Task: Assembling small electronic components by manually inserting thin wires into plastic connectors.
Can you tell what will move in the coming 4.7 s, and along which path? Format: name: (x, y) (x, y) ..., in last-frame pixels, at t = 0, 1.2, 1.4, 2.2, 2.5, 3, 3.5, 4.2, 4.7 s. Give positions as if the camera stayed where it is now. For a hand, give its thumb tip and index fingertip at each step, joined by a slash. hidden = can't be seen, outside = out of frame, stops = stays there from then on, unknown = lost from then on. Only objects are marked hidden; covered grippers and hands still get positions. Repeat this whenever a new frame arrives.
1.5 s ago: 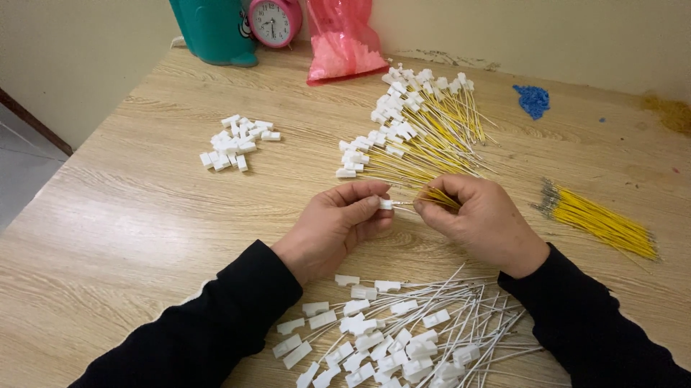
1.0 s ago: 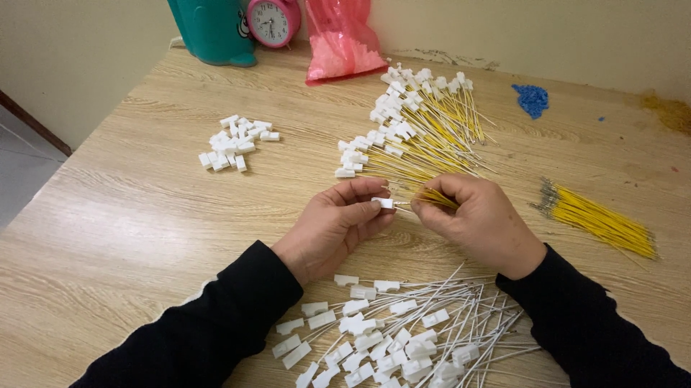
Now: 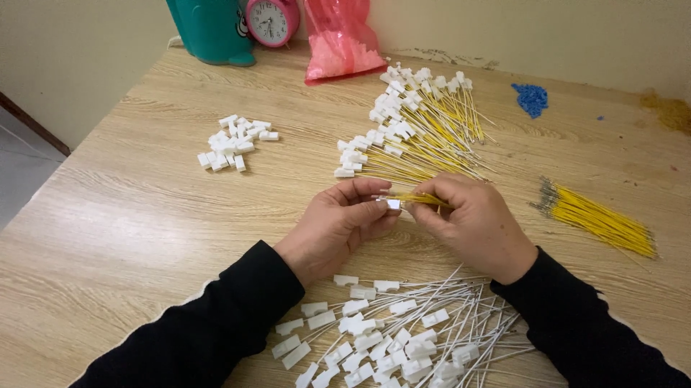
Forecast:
small bunch of yellow wires: (423, 198) (448, 162) (469, 146) (419, 189) (411, 198) (405, 191) (419, 198) stops
white connector with wire: (392, 204) (378, 194) stops
white connector with wire: (345, 280) (345, 280) (345, 280) (345, 280) (345, 280) (345, 280) (345, 280) (355, 259) (363, 211)
left hand: (388, 206)/(390, 187) (376, 196)/(378, 174) (371, 200)/(375, 184) (360, 252)/(360, 242) (353, 152)/(357, 131) (361, 153)/(375, 156) (387, 204)/(385, 209) (348, 270)/(357, 252) (358, 221)/(366, 207)
right hand: (414, 206)/(408, 202) (443, 171)/(431, 170) (463, 157)/(453, 149) (411, 195)/(412, 208) (407, 200)/(397, 203) (409, 192)/(404, 213) (400, 209)/(398, 208) (408, 204)/(405, 207) (410, 208)/(406, 209)

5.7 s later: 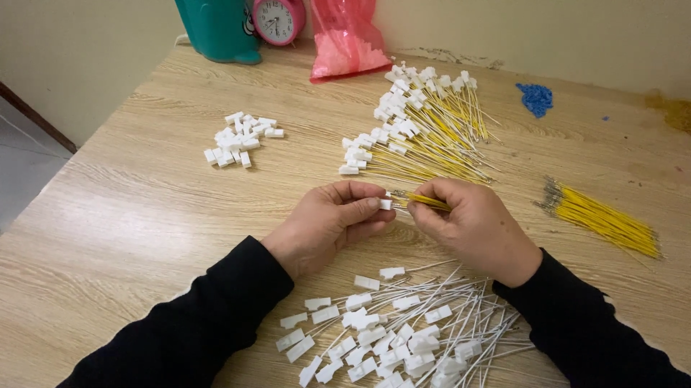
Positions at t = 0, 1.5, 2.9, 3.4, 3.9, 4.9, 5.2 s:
small bunch of yellow wires: (426, 200) (445, 165) (411, 195) (425, 193) (435, 197) (424, 200) (423, 198)
white connector with wire: (384, 204) (365, 195) stops
white connector with wire: (392, 273) hidden hidden (389, 200) (381, 202) (392, 204) (393, 203)
left hand: (377, 204)/(382, 195) (409, 282)/(397, 256) (391, 201)/(393, 203) (393, 205)/(393, 209) (373, 188)/(387, 198) (386, 187)/(399, 200) (388, 189)/(397, 200)
right hand: (414, 213)/(409, 211) (436, 175)/(427, 164) (415, 199)/(414, 215) (414, 203)/(412, 206) (423, 205)/(413, 199) (412, 208)/(411, 203) (412, 204)/(410, 202)

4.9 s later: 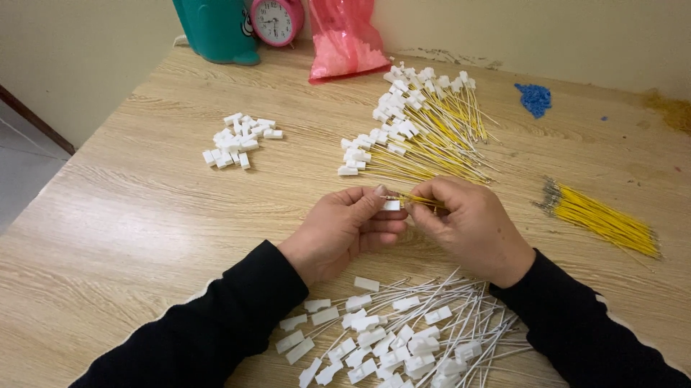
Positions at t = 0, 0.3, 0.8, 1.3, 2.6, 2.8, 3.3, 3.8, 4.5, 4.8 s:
small bunch of yellow wires: (422, 200) (421, 199) (442, 165) (433, 164) (406, 198) (409, 194) (431, 195) stops
white connector with wire: (391, 205) (392, 203) (381, 191) (374, 227) hidden hidden hidden hidden hidden hidden
white connector with wire: (366, 283) (366, 283) (366, 283) (369, 276) (397, 217) (394, 218) (383, 204) (381, 200) stops
left hand: (384, 188)/(397, 201) (386, 190)/(395, 201) (379, 180)/(382, 189) (361, 288)/(370, 277) (387, 212)/(387, 210) (389, 210)/(390, 209) (378, 201)/(384, 197) (373, 196)/(383, 197) (374, 183)/(382, 206) (372, 180)/(380, 203)
right hand: (410, 209)/(410, 204) (411, 205)/(409, 203) (437, 169)/(433, 175) (434, 177)/(426, 177) (404, 201)/(403, 211) (407, 198)/(404, 205) (419, 207)/(411, 202) stops

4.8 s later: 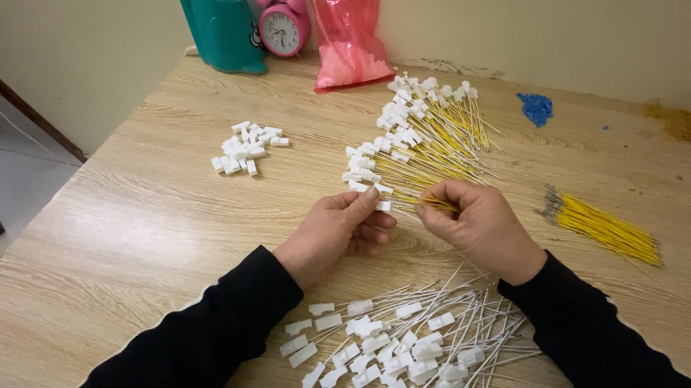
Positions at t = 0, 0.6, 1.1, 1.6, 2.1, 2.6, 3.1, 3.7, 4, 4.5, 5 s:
small bunch of yellow wires: (437, 204) (433, 203) (434, 204) (430, 207) (424, 208) (425, 194) (461, 228) (449, 227) (396, 289) (433, 276) (518, 224)
left hand: (376, 188)/(384, 210) (379, 186)/(386, 211) (380, 185)/(388, 207) (379, 186)/(386, 209) (384, 190)/(390, 210) (384, 185)/(391, 201) (378, 162)/(384, 166) (355, 309)/(353, 283) (345, 352)/(337, 277) (367, 293)/(366, 268) outside
right hand: (420, 211)/(416, 205) (412, 215)/(411, 210) (416, 214)/(411, 209) (411, 220)/(409, 218) (408, 212)/(405, 213) (419, 197)/(411, 198) (474, 239)/(457, 234) (458, 232)/(450, 231) (405, 290)/(397, 286) (437, 277)/(441, 273) (522, 234)/(518, 225)

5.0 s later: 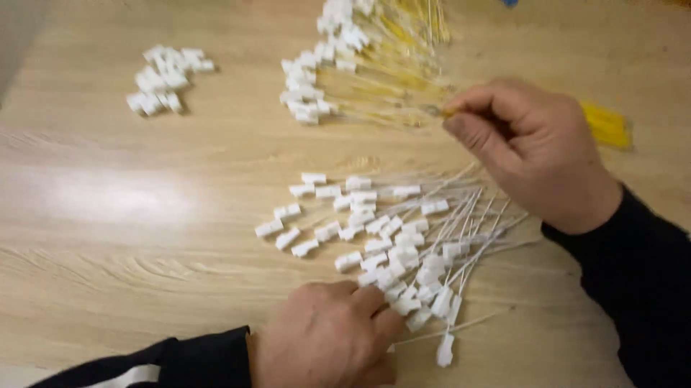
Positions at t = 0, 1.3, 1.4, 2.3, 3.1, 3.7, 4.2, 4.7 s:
small bunch of yellow wires: (447, 112) (413, 49) (416, 45) (448, 87) (420, 123) hidden hidden hidden
white connector with wire: (389, 347) hidden hidden (359, 84) (363, 114) hidden hidden hidden
left hand: (385, 354)/(381, 332) (360, 60)/(362, 64) (359, 58)/(364, 60) (346, 58)/(367, 71) (346, 87)/(372, 90) (651, 312)/(666, 314) unknown
right hand: (450, 122)/(448, 113) (392, 60)/(385, 54) (391, 59)/(384, 53) (411, 93)/(403, 97) (387, 128)/(389, 128) (463, 198)/(460, 200) unknown

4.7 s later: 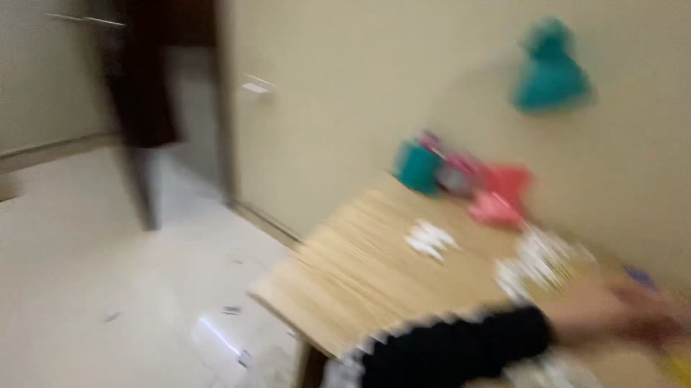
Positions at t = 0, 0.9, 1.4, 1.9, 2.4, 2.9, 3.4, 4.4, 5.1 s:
small bunch of yellow wires: hidden (466, 184) (418, 278) (439, 252) (444, 235) (453, 230) (464, 237) (460, 235) (465, 227)
white connector with wire: hidden hidden hidden (403, 273) (399, 270) (394, 274) (405, 264) (427, 244) (422, 234)
left hand: (620, 288)/(631, 287) (394, 216)/(395, 205) (401, 283)/(399, 273) (414, 283)/(406, 273) (416, 280)/(411, 271) (399, 284)/(397, 266) (407, 247)/(411, 235) (425, 238)/(428, 240) (419, 229)/(424, 227)
right hand: (606, 269)/(603, 276) (475, 190)/(466, 201) (426, 281)/(430, 281) (444, 259)/(441, 262) (450, 243)/(445, 246) (459, 237)/(452, 236) (457, 241)/(452, 242) (450, 240)/(444, 238) (457, 232)/(453, 234)

